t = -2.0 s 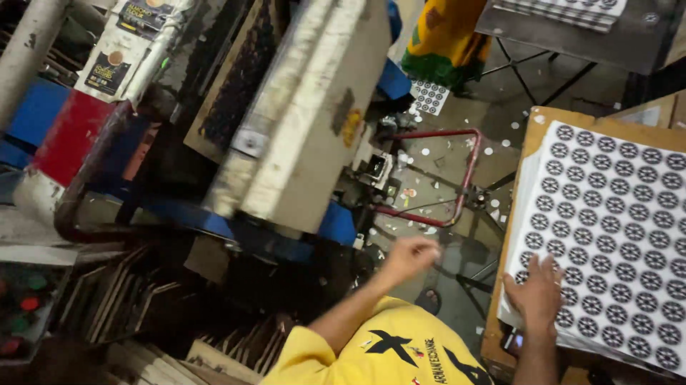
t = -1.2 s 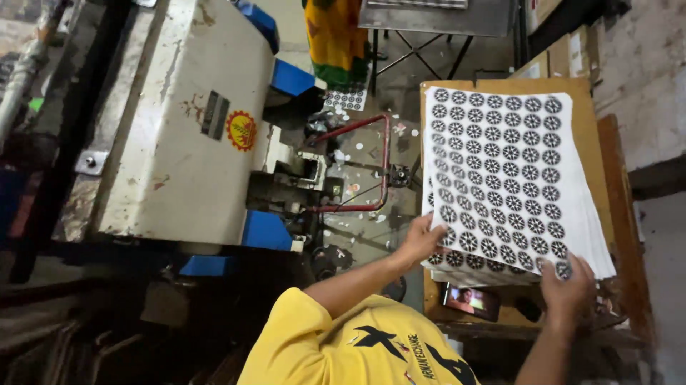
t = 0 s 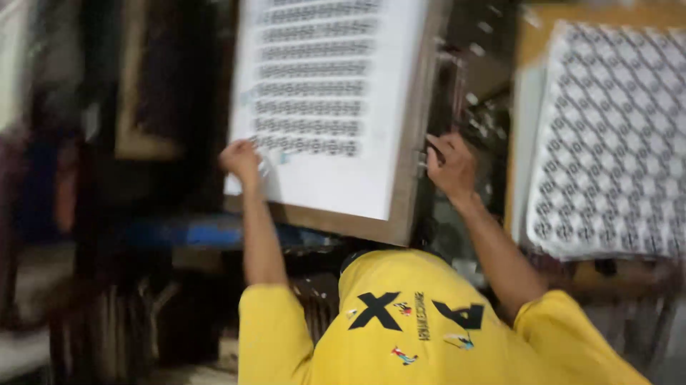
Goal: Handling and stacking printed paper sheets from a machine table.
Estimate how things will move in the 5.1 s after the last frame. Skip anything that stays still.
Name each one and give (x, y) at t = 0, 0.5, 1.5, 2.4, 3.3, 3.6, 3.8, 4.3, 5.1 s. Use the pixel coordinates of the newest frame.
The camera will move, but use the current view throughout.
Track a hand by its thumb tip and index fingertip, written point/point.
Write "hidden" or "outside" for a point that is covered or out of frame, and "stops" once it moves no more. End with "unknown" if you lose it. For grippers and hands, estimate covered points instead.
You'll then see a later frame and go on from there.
wheel-printed paper sheet: (616, 139) (616, 139) (523, 126) (292, 75) hidden hidden hidden (238, 115) hidden
wheel-printed paper sheet: hidden hidden (579, 164) (579, 164) (573, 136) (525, 115) (522, 111) (389, 87) (291, 52)
left hand: (248, 144)/(249, 145) (442, 204)/(440, 200) (458, 174)/(459, 163) (233, 150)/(230, 158) (487, 229)/(488, 230) (495, 210)/(493, 207) (487, 193)/(485, 169) (319, 173)/(321, 174) (249, 163)/(249, 157)
right hand: (433, 150)/(434, 137) (482, 198)/(505, 172) (540, 199)/(542, 178) (372, 156)/(364, 141) (489, 215)/(508, 191) (529, 209)/(538, 184) (528, 212)/(518, 199) (467, 176)/(461, 156) (495, 184)/(498, 166)

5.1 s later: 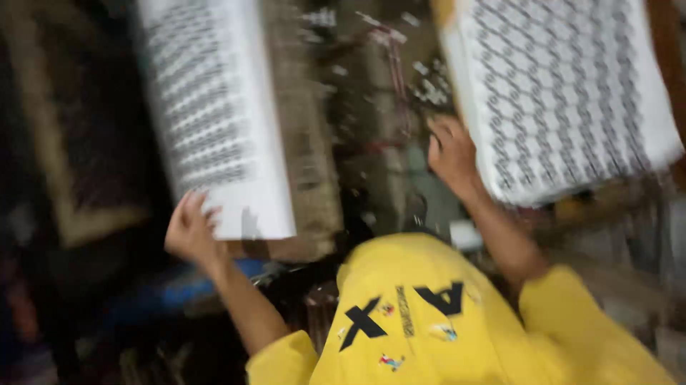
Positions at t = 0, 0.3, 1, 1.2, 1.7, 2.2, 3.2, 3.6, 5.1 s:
wheel-printed paper sheet: (563, 91) (563, 91) (513, 76) (477, 92) (305, 96) (217, 81) hidden hidden hidden
wheel-printed paper sheet: hidden hidden hidden hidden (503, 88) (503, 88) (555, 69) (520, 73) hidden
left hand: (198, 201)/(197, 194) (357, 192)/(357, 185) (447, 150)/(445, 142) (432, 138)/(421, 119) (263, 171)/(273, 177) (197, 169)/(193, 174) (471, 151)/(478, 156) (457, 133)/(457, 121) (286, 220)/(292, 212)
right hand: (433, 140)/(429, 123) (446, 167)/(458, 135) (506, 127)/(522, 105) (532, 134)/(546, 110) (401, 114)/(393, 94) (316, 141)/(313, 122) (497, 150)/(503, 123) (575, 148)/(586, 132) (428, 150)/(442, 120)

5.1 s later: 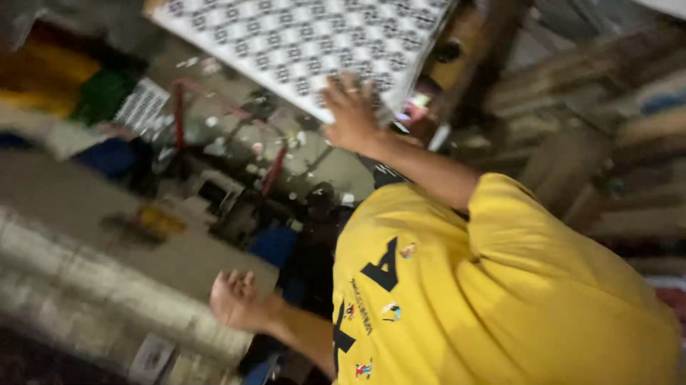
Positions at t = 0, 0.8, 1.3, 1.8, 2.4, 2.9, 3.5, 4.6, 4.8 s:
wheel-printed paper sheet: (316, 37) (285, 43) (218, 142) (111, 224) (41, 315) hidden hidden hidden hidden
wheel-printed paper sheet: hidden hidden (387, 17) (387, 17) (387, 17) (387, 17) (356, 28) (136, 219) (72, 300)
left hand: (219, 284)/(224, 271) (320, 131)/(319, 123) (224, 239)/(232, 228) (153, 274)/(161, 277) (207, 309)/(218, 300) (377, 193)/(373, 184) (331, 166)/(338, 159) (164, 298)/(169, 300) (135, 362)/(137, 354)
right hand: (328, 128)/(324, 91) (365, 65)/(366, 32) (341, 101)/(317, 83) (214, 206)/(199, 191) (333, 151)/(323, 113) (364, 163)/(351, 122) (471, 85)/(479, 51) (227, 217)/(206, 214) (283, 192)/(265, 178)

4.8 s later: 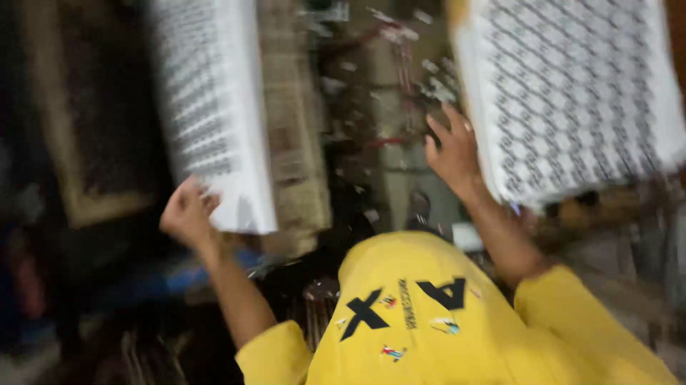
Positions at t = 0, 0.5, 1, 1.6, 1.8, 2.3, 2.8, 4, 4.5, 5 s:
wheel-printed paper sheet: (568, 86) (568, 86) (525, 95) (358, 94) (307, 88) (241, 88) hidden (295, 153) hidden hidden
left hand: (198, 183)/(201, 179) (429, 184)/(431, 180) (457, 145)/(456, 147) (296, 164)/(307, 172) (262, 154)/(256, 159) (207, 176)/(200, 181) (429, 194)/(428, 188) (522, 176)/(483, 152) (506, 162)/(509, 156) (475, 160)/(488, 161)
right hand: (430, 140)/(432, 117) (451, 161)/(453, 134) (529, 128)/(555, 106) (454, 126)/(449, 107) (387, 130)/(387, 109) (365, 153)/(357, 139) (486, 179)/(498, 143) (613, 136)/(636, 120) unknown

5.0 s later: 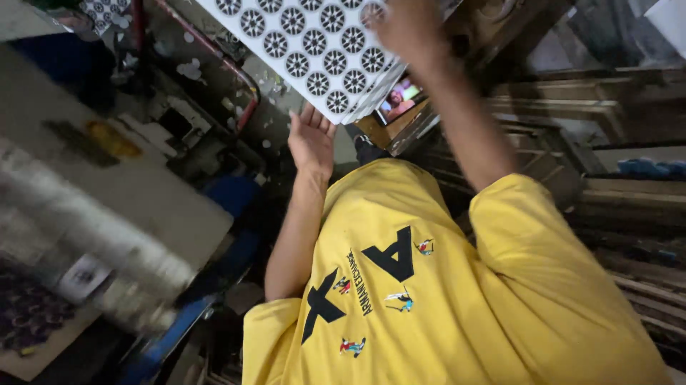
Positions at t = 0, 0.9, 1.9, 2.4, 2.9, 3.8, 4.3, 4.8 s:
wheel-printed paper sheet: (305, 37) (292, 48) (41, 155) outside outside outside outside hidden
wheel-printed paper sheet: hidden hidden outside outside outside (261, 43) (88, 144) outside
left hand: (290, 113)/(316, 99) (282, 118)/(294, 111) (89, 192)/(99, 198) (38, 279)/(41, 270) (314, 149)/(315, 142) (253, 165)/(255, 152) (103, 213)/(112, 217) (67, 262)/(63, 256)

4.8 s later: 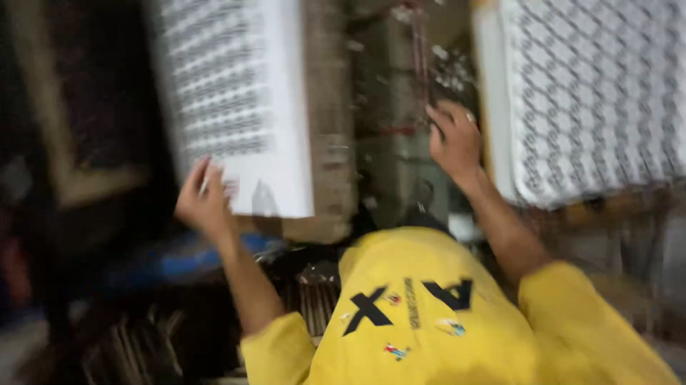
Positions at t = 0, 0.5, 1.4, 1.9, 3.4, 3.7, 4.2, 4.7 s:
wheel-printed paper sheet: (600, 91) (600, 91) (444, 110) (318, 91) hidden hidden (235, 140) hidden
wheel-printed paper sheet: hidden hidden (576, 118) (576, 118) (395, 116) (401, 119) (350, 107) (297, 95)
left hand: (216, 166)/(213, 159) (433, 189)/(431, 181) (424, 168)/(427, 159) (251, 155)/(249, 159) (446, 172)/(446, 176) (449, 162)/(440, 144) (288, 182)/(294, 193) (235, 177)/(235, 181)
right hand: (437, 130)/(433, 109) (471, 155)/(476, 129) (549, 160)/(538, 134) (374, 133)/(376, 109) (468, 163)/(481, 128) (546, 147)/(547, 134) (434, 149)/(429, 126) (388, 157)/(380, 141)

